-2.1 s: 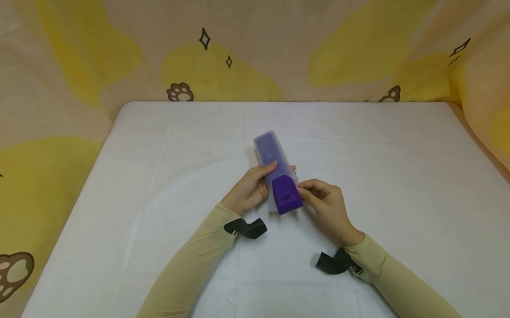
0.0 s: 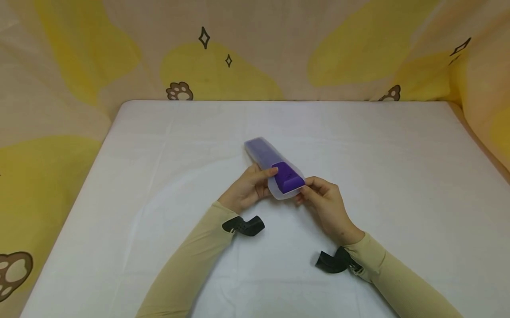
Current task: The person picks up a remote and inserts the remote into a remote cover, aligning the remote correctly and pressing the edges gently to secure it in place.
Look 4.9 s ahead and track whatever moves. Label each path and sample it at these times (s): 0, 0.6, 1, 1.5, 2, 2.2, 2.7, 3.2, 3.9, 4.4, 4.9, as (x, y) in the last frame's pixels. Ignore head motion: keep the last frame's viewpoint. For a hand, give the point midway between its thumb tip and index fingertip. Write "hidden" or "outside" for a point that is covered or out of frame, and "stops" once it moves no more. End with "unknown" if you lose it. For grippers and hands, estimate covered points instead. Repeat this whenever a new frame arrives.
right hand: (296, 188) (297, 188) (294, 193) (290, 198) (293, 201) (293, 202) (294, 199) (293, 193) (293, 194) (293, 197) (292, 198)

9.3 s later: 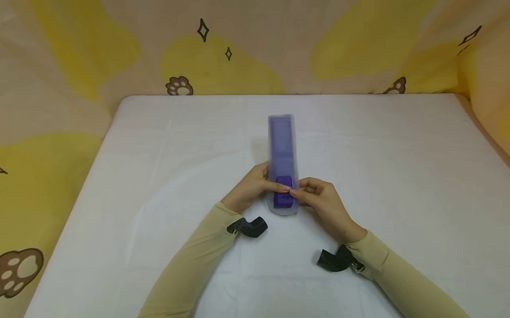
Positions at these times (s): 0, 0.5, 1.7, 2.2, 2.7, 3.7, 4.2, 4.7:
purple and white remote control: (282, 163) (286, 164) (294, 164) (297, 162) stops
translucent silicone remote cover: (282, 164) (286, 166) (294, 166) (296, 165) stops
left hand: (286, 177) (289, 181) (289, 185) (278, 205) (280, 205) (284, 207) (284, 208) (280, 208)
right hand: (290, 191) (288, 190) (293, 184) (294, 183) (293, 183) (297, 180) stops

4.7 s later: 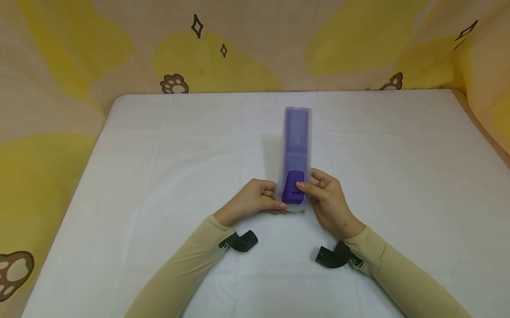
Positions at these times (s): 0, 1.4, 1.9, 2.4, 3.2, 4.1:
purple and white remote control: (296, 157) (296, 164) (295, 164) (297, 162) (298, 155) (281, 164)
translucent silicone remote cover: (296, 159) (294, 168) (294, 168) (296, 165) (297, 157) (280, 166)
left hand: (277, 206) (279, 206) (277, 214) (278, 209) (276, 207) (269, 167)
right hand: (294, 177) (295, 179) (294, 181) (295, 179) (293, 181) (284, 189)

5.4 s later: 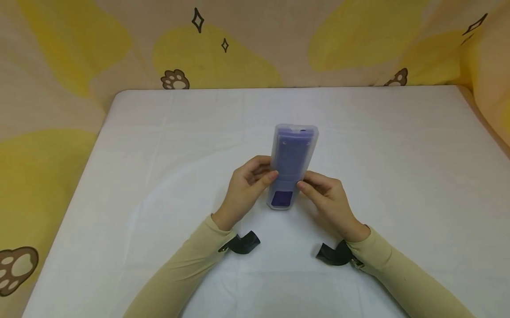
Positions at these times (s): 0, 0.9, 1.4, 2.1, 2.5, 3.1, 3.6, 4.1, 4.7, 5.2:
purple and white remote control: (289, 169) (290, 170) (286, 172) (288, 160) (290, 147) (299, 144) (296, 147) (290, 150) (285, 146) (288, 146)
translucent silicone remote cover: (289, 167) (290, 168) (286, 171) (288, 160) (290, 146) (299, 143) (296, 146) (290, 149) (285, 145) (288, 145)
left hand: (275, 168) (276, 168) (274, 167) (276, 154) (278, 140) (281, 150) (286, 151) (289, 153) (285, 151) (285, 151)
right hand: (292, 179) (292, 180) (292, 183) (294, 171) (296, 156) (305, 151) (300, 157) (294, 161) stops

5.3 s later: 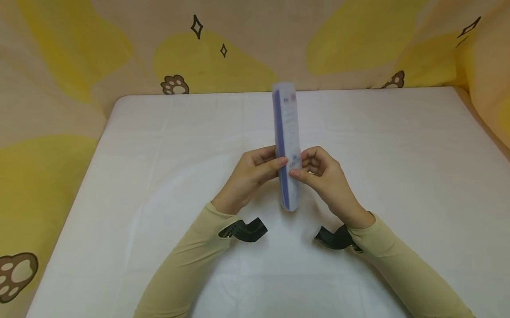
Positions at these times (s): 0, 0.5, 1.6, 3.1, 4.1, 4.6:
purple and white remote control: (287, 148) (285, 150) (280, 149) (277, 147) (284, 157) (283, 159)
translucent silicone remote cover: (287, 148) (285, 149) (280, 149) (277, 146) (284, 156) (283, 158)
left hand: (285, 154) (279, 147) (272, 144) (269, 142) (276, 150) (275, 153)
right hand: (292, 166) (289, 166) (292, 168) (282, 175) (287, 169) (287, 170)

